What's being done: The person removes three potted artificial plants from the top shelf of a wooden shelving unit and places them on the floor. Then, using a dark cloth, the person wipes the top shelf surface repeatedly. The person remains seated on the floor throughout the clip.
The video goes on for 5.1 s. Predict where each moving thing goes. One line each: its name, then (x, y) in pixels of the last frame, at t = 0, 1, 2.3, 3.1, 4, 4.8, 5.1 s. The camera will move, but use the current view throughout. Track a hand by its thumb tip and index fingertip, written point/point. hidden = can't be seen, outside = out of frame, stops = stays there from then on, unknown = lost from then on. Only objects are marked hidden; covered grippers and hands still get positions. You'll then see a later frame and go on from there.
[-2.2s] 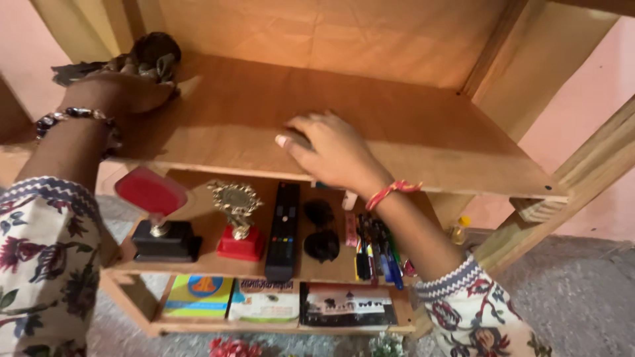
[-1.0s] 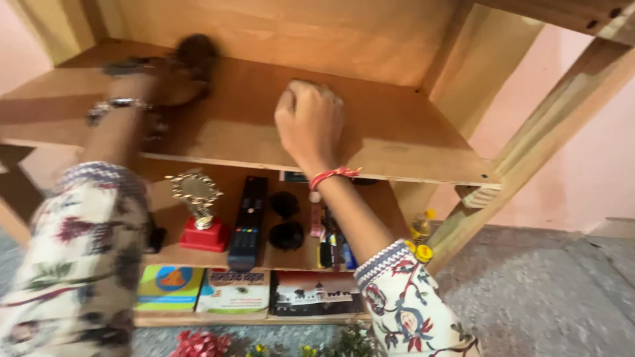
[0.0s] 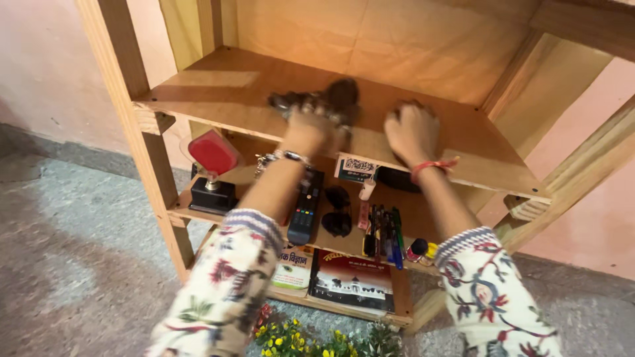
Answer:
dark patterned cloth: (322, 100) (189, 72) (196, 80) (325, 132) (362, 137) (255, 119) (362, 143)
left hand: (346, 128)/(340, 112) (213, 97)/(204, 81) (215, 105)/(207, 88) (311, 143)/(303, 133) (408, 166)/(400, 133) (275, 140)/(278, 115) (376, 154)/(377, 124)
right hand: (392, 113)/(393, 114) (412, 127)/(415, 121) (416, 129)/(421, 124) stops

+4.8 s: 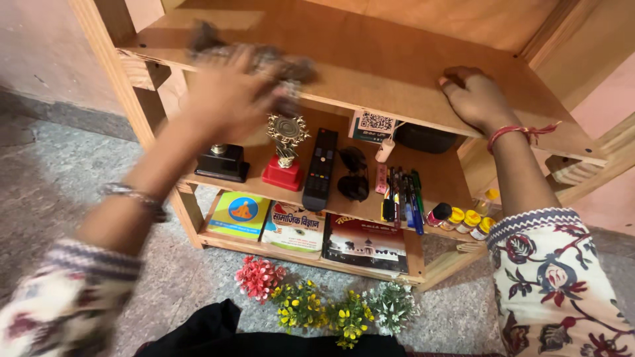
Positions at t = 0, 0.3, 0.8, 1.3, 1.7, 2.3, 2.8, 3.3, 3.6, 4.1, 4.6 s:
dark patterned cloth: (254, 65) (384, 94) (200, 19) outside (325, 22) (326, 21) (210, 6) (390, 62) (311, 43) (226, 44) (417, 94)
left hand: (280, 92)/(281, 60) (402, 107)/(402, 69) (216, 31)/(204, 12) (245, 11)/outside (349, 36)/(338, 22) (356, 40)/(345, 16) (246, 27)/outside (413, 84)/(412, 54) (335, 69)/(328, 35) (244, 71)/(243, 35) (429, 129)/(437, 87)
right hand: (443, 79)/(448, 72) (443, 78)/(448, 70) (439, 78)/(443, 70) (431, 81)/(439, 71) (432, 82)/(438, 72) (448, 78)/(447, 71) (445, 78)/(443, 72) (452, 81)/(450, 74) (458, 80)/(454, 76) (457, 81)/(453, 75) (455, 60)/(453, 65)

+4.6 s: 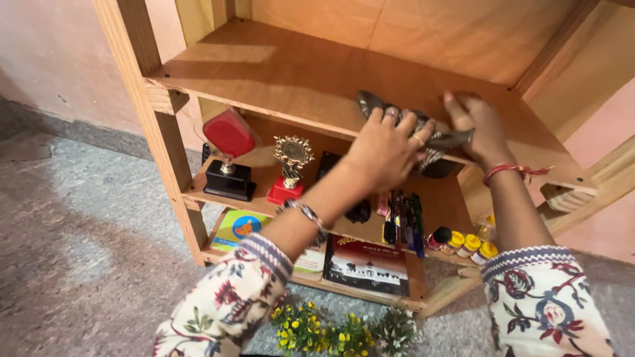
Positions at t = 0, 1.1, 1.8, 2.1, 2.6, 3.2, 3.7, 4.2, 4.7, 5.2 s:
dark patterned cloth: (412, 127) (363, 106) (243, 83) (251, 86) (396, 135) (522, 172) (282, 94) (404, 97) (526, 127) (338, 57)
left hand: (423, 158)/(429, 121) (353, 96)/(361, 65) (245, 28)/(262, 29) (247, 32)/(260, 34) (266, 43)/(260, 51) (293, 81)/(280, 65) (288, 66)/(274, 84) (278, 56)/(259, 66) (282, 60)/(267, 63) (284, 56)/(261, 81)
right hand: (446, 98)/(446, 101) (359, 112)/(376, 83) (231, 117)/(239, 86) (248, 104)/(243, 88) (405, 151)/(401, 128) (497, 179)/(521, 166) (273, 110)/(280, 97) (385, 95)/(389, 102) (505, 121)/(513, 119) (318, 76)/(319, 58)

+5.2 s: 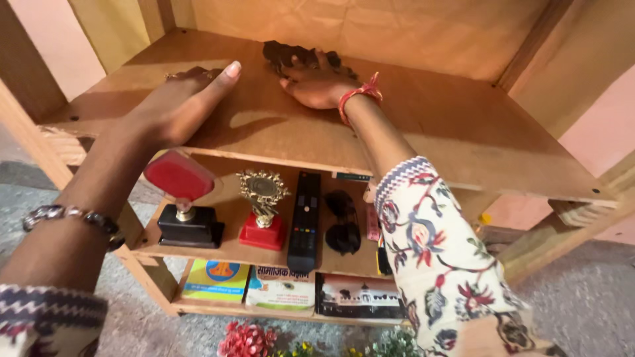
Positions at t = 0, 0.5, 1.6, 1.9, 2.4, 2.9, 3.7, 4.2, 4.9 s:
dark patterned cloth: (306, 60) (487, 84) (144, 98) (164, 103) (124, 115) (377, 155) (128, 111) (193, 109) (164, 71)
left hand: (235, 70)/(212, 100) (236, 62)/(220, 73) (237, 72)/(215, 75) (223, 93)/(207, 87) (177, 116)/(169, 91) (426, 171)/(413, 145) (173, 108)/(161, 65) (242, 117)/(227, 89) (213, 88)/(212, 62)
right hand: (284, 86)/(283, 63) (451, 92)/(457, 67) (226, 111)/(209, 107) (279, 112)/(277, 105) (413, 126)/(410, 121) (422, 113)/(415, 115) (428, 110)/(419, 118) (424, 111)/(419, 117) (427, 115)/(419, 122)

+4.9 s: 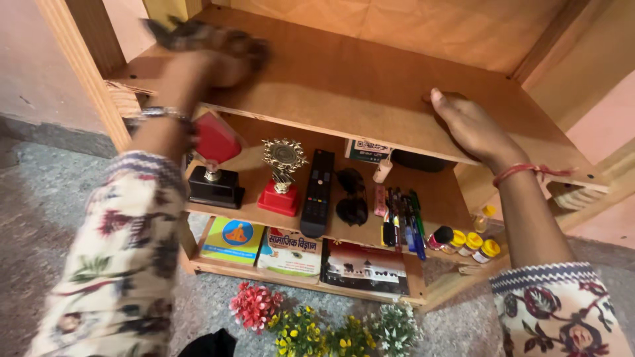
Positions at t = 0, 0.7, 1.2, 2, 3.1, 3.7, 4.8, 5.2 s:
dark patterned cloth: (208, 42) (277, 32) (215, 15) (327, 41) (280, 57) (388, 117) (405, 120) (432, 109)
left hand: (249, 59)/(248, 37) (314, 56)/(316, 39) (266, 41)/(260, 29) (368, 53)/(358, 41) (320, 85)/(313, 55) (401, 162)/(419, 124) (415, 155)/(435, 131) (406, 109)/(427, 62)
right hand: (435, 94)/(429, 104) (422, 115)/(426, 100) (422, 119)/(428, 103) (441, 114)/(435, 105) (450, 98)/(450, 94) (451, 97)/(451, 101) (448, 79)/(442, 98) (430, 112)/(425, 96)

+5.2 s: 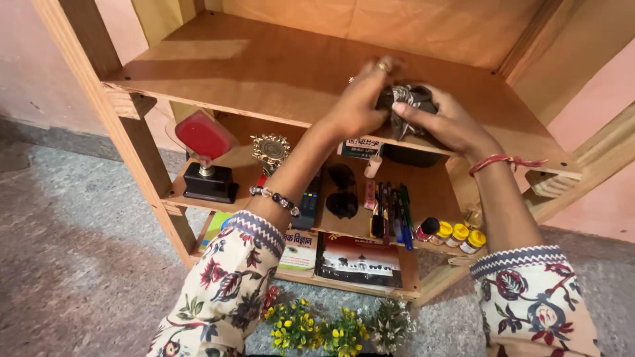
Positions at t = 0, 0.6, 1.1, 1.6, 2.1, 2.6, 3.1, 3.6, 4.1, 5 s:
dark patterned cloth: (407, 107) (399, 101) (378, 103) (342, 108) (500, 152) (425, 115) (388, 90) (352, 65) (399, 69) (431, 89)
left hand: (384, 108)/(400, 63) (372, 108)/(366, 89) (362, 95)/(361, 100) (342, 59)/(336, 57) (372, 90)/(350, 79) (374, 81)/(351, 73) (370, 76)/(339, 54) (373, 80)/(341, 70) (372, 95)/(347, 82) (376, 95)/(349, 81)
right hand: (402, 109)/(400, 95) (405, 115)/(415, 87) (373, 110)/(377, 100) (318, 121)/(329, 106) (493, 147)/(503, 132) (418, 119)/(421, 115) (331, 100)/(344, 59) (345, 94)/(348, 71) (388, 80)/(386, 65) (425, 107)/(427, 93)

